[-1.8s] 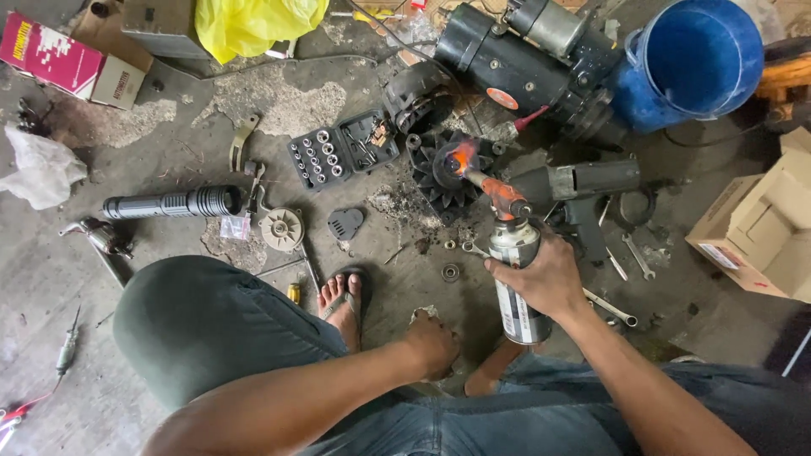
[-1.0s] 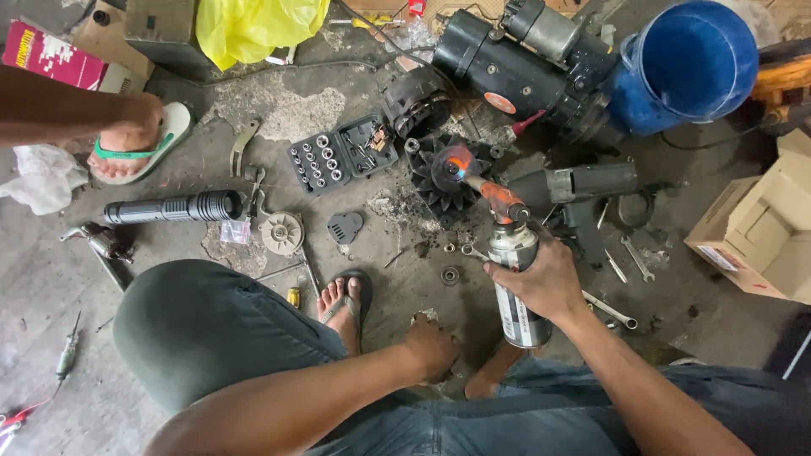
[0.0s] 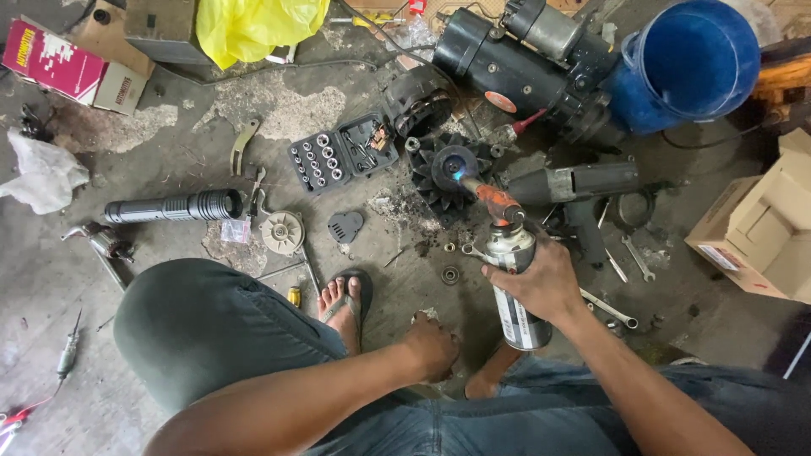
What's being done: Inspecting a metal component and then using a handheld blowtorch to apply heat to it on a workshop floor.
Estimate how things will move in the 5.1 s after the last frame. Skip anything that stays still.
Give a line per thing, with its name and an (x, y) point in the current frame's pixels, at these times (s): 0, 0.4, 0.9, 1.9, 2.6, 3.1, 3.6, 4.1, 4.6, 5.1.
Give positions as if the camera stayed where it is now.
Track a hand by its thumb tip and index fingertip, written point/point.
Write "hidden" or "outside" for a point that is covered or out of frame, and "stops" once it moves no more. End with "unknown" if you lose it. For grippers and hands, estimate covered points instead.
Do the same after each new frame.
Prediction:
right hand: (491, 271)/(500, 246) (486, 273)/(494, 247) (485, 263)/(494, 244) (495, 273)/(503, 246) (472, 267)/(495, 242) (478, 261)/(502, 233) (482, 262)/(509, 235) (480, 272)/(502, 258) (469, 273)/(495, 257) (473, 270)/(495, 246)

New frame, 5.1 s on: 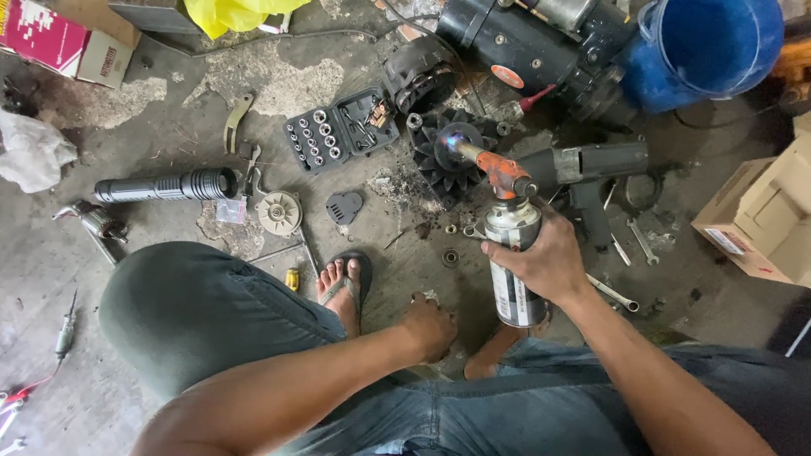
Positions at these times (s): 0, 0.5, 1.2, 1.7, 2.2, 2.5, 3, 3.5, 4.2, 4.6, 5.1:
butane blowtorch with orange head: (512, 231) (519, 228) (521, 227) (524, 227) (524, 227) (520, 227) (520, 227) (527, 225) (528, 225) (528, 221) (531, 215)
small black slotted plastic cover: (343, 206) (343, 206) (343, 206) (343, 206) (343, 206) (343, 206) (343, 206) (343, 206) (343, 206) (343, 206) (352, 188)
left hand: (443, 348)/(435, 328) (439, 349)/(444, 322) (441, 347)/(443, 323) (440, 347)/(443, 321) (441, 345)/(443, 319) (434, 346)/(443, 319) (446, 348)/(445, 334) (411, 337)/(403, 328) (449, 376)/(442, 348) (389, 299)/(378, 289) (347, 220)/(328, 186)
right hand: (476, 250)/(499, 224) (480, 241)/(508, 213) (483, 238)/(512, 212) (480, 236)/(514, 210) (481, 235)/(513, 210) (480, 242)/(508, 212) (490, 238)/(511, 204) (506, 241)/(515, 209) (506, 239)/(516, 205) (493, 233)/(518, 204) (492, 230)/(521, 200)

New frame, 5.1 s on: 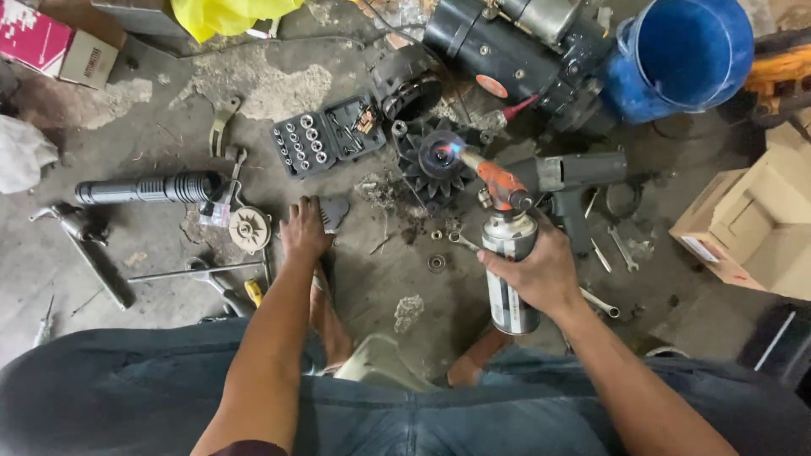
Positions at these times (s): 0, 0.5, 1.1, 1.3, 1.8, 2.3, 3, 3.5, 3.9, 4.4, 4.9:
small black slotted plastic cover: (333, 210) (335, 216) (333, 149) (334, 126) (342, 141) stops
left hand: (330, 236)/(312, 202) (347, 233)/(321, 211) (349, 173)/(313, 147) (349, 141)/(306, 108) (273, 173)/(260, 168) (405, 396)/(410, 380) (385, 347)/(378, 338) (385, 344)/(376, 331) stops
right hand: (471, 257)/(500, 226) (470, 262)/(498, 232) (472, 261)/(502, 225) (473, 261)/(505, 223) (469, 268)/(498, 229) (487, 269)/(498, 238) (468, 269)/(495, 230) (471, 270)/(493, 235) (471, 270)/(494, 234) (470, 275)/(491, 238) (470, 277)/(490, 236)

